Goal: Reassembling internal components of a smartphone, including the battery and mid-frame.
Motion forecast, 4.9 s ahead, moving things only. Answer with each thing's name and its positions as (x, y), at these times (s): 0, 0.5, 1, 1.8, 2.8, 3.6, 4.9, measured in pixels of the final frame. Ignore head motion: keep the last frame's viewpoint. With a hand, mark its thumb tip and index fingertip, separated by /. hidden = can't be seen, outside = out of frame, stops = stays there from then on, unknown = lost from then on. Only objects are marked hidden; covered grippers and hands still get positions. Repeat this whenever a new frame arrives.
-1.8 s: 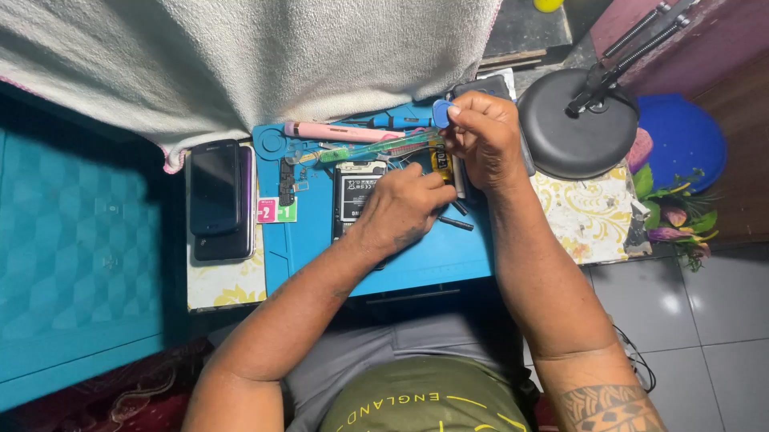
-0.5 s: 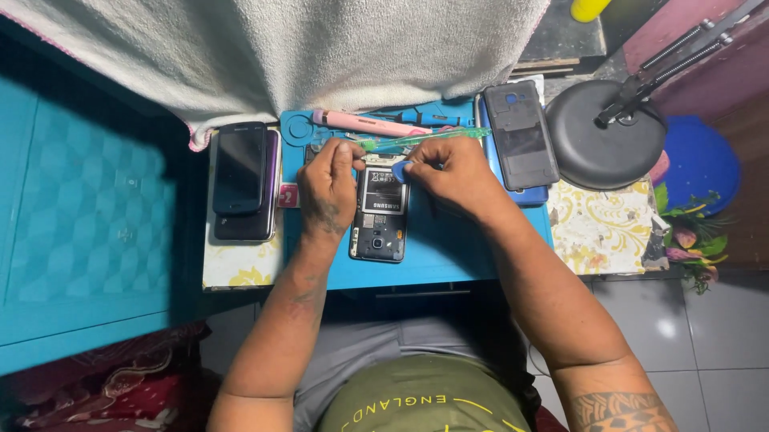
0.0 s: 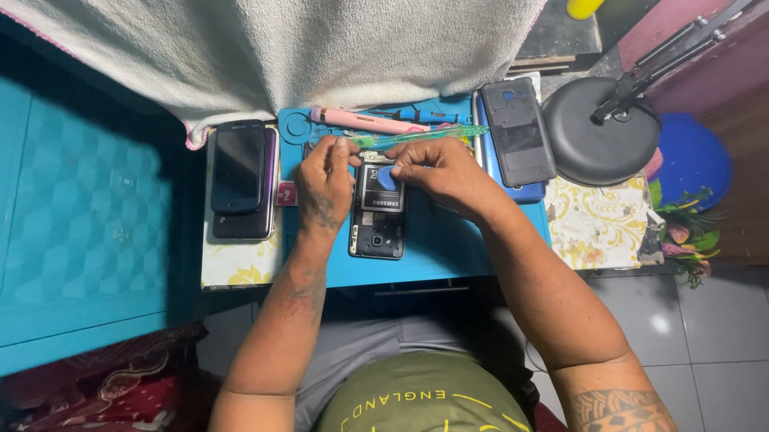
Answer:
Samsung smartphone with exposed battery: (379, 205) (379, 205) (383, 185) (363, 165) (366, 174) (368, 178) (368, 184)
blue plastic pry pick: (388, 176) (372, 177) (398, 143) (400, 152) (402, 156) (396, 155) (396, 162)
left hand: (336, 140)/(356, 151) (323, 134)/(349, 147) (351, 145)/(352, 134) (367, 155)/(356, 132) (374, 165)/(358, 136) (379, 167)/(364, 142) (373, 165)/(362, 141)
right hand: (395, 169)/(398, 182) (375, 169)/(378, 180) (397, 137)/(400, 152) (409, 144)/(413, 160) (408, 149)/(413, 164) (411, 150)/(412, 167) (401, 155)/(402, 172)

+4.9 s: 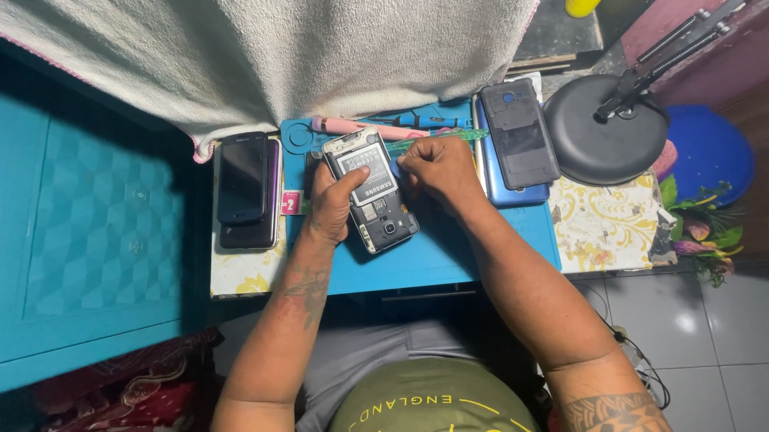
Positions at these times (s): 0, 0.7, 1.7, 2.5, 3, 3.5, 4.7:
Samsung smartphone with exposed battery: (370, 191) (372, 192) (343, 155) (374, 160) (377, 165) (375, 165) (379, 171)
blue plastic pry pick: (396, 168) (398, 167) (392, 159) (411, 134) (408, 137) (401, 148) (404, 151)
left hand: (373, 172)/(363, 148) (374, 171)/(363, 148) (323, 147)/(287, 112) (324, 152)/(337, 136) (366, 172)/(364, 132) (370, 172)/(366, 131) (373, 176)/(372, 133)
right hand: (401, 161)/(403, 178) (402, 161)/(404, 175) (393, 154)/(398, 166) (419, 123)/(420, 142) (419, 128)/(421, 141) (410, 140)/(413, 148) (410, 144)/(417, 152)

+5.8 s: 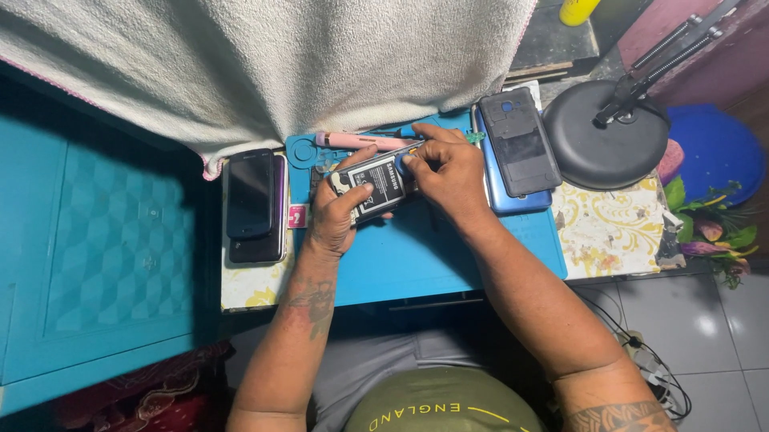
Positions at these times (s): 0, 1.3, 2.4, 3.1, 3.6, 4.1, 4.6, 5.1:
Samsung smartphone with exposed battery: (381, 185) (334, 147) (321, 146) (320, 146) (318, 146) (314, 146) (315, 147) (326, 148)
thin black pry tool: hidden hidden hidden hidden hidden hidden (346, 179) (395, 174)
translucent green toothbrush: hidden (421, 150) (421, 150) (421, 150) (416, 165) (411, 168) stops
left hand: (374, 187)/(373, 146) (312, 164)/(296, 131) (300, 162)/(284, 131) (297, 163)/(281, 133) (296, 161)/(280, 131) (292, 163)/(274, 133) (292, 163)/(276, 133) (302, 161)/(288, 131)
right hand: (409, 156)/(413, 166) (370, 199)/(378, 192) (366, 201)/(380, 188) (365, 202)/(383, 185) (366, 207)/(377, 183) (370, 217)/(366, 183) (378, 216)/(364, 184) (409, 191)/(395, 177)

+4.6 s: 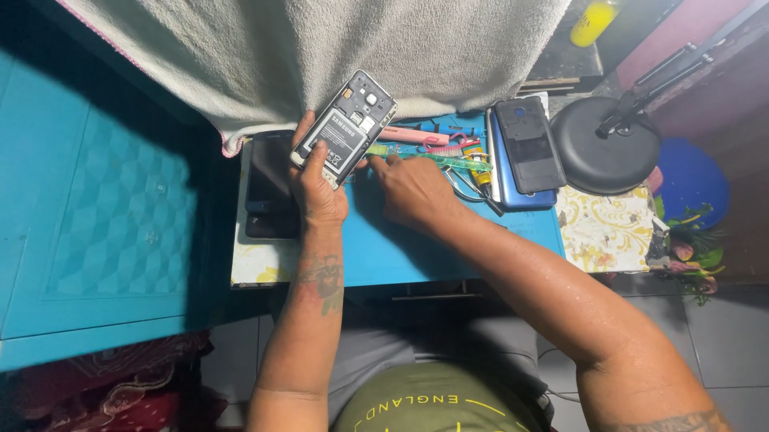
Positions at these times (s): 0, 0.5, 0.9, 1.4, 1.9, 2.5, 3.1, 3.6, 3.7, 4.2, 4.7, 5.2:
Samsung smartphone with exposed battery: (344, 128) (355, 130) (368, 137) (371, 139) (372, 139) (378, 141) (376, 142) (378, 139) (378, 140) (377, 144) stops
thin black pry tool: (368, 163) (413, 164) (407, 140) (398, 131) stops
left hand: (322, 140)/(307, 112) (332, 139)/(319, 111) (351, 145)/(339, 113) (360, 146)/(352, 116) (363, 146)/(356, 118) (371, 148)/(363, 119) (369, 147)/(361, 121) (372, 147)/(364, 119) (374, 146)/(366, 118) (372, 150)/(364, 120) stops
right hand: (395, 202)/(384, 170) (425, 181)/(413, 167) (421, 149)/(417, 145) (406, 133)/(405, 131) (408, 133)/(405, 131) (404, 128)/(409, 138) (402, 128)/(404, 137) stops

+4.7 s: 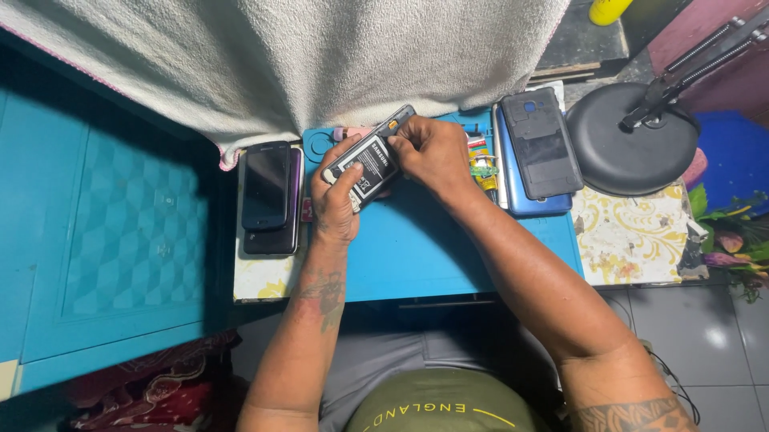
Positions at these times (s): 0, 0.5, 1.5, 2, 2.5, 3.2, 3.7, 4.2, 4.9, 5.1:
thin black pry tool: (394, 138) (394, 138) (396, 138) (395, 137) (394, 138) (395, 141) (396, 138) (396, 136) (397, 135) (405, 125)
right hand: (397, 139)/(401, 149) (396, 139)/(397, 151) (395, 138)/(400, 151) (401, 136)/(404, 149) (402, 136)/(404, 149) (399, 137)/(401, 151) (400, 136)/(402, 149) (404, 135)/(405, 145) (403, 134)/(403, 148) (412, 122)/(413, 136)

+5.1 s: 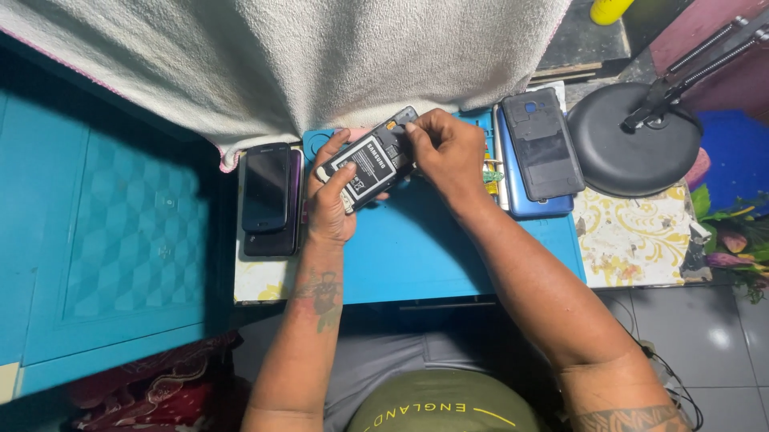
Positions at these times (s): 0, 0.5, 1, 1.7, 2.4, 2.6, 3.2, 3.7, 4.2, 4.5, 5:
Samsung smartphone with exposed battery: (371, 160) (377, 168) (376, 166) (378, 162) (378, 164) (377, 161) (361, 147) (364, 146) (380, 151) (369, 167) (341, 164)
thin black pry tool: (405, 126) (415, 138) (419, 139) (404, 143) (401, 147) (402, 144) (398, 158) (402, 157) hidden hidden hidden
left hand: (355, 164)/(346, 131) (350, 166)/(349, 131) (350, 169)/(354, 143) (358, 171)/(358, 140) (360, 170)/(359, 140) (359, 168)/(359, 140) (309, 158)/(327, 136) (322, 162)/(324, 129) (368, 184)/(353, 125) (370, 177)/(370, 145) (330, 158)/(334, 130)
right hand: (412, 124)/(413, 138) (420, 137)/(426, 146) (422, 134)/(428, 147) (413, 145)/(411, 143) (409, 148)/(408, 149) (411, 149)/(411, 149) (402, 163)/(405, 159) (402, 159)/(403, 150) (415, 153)/(429, 101) (400, 156)/(399, 100) (472, 105)/(465, 103)

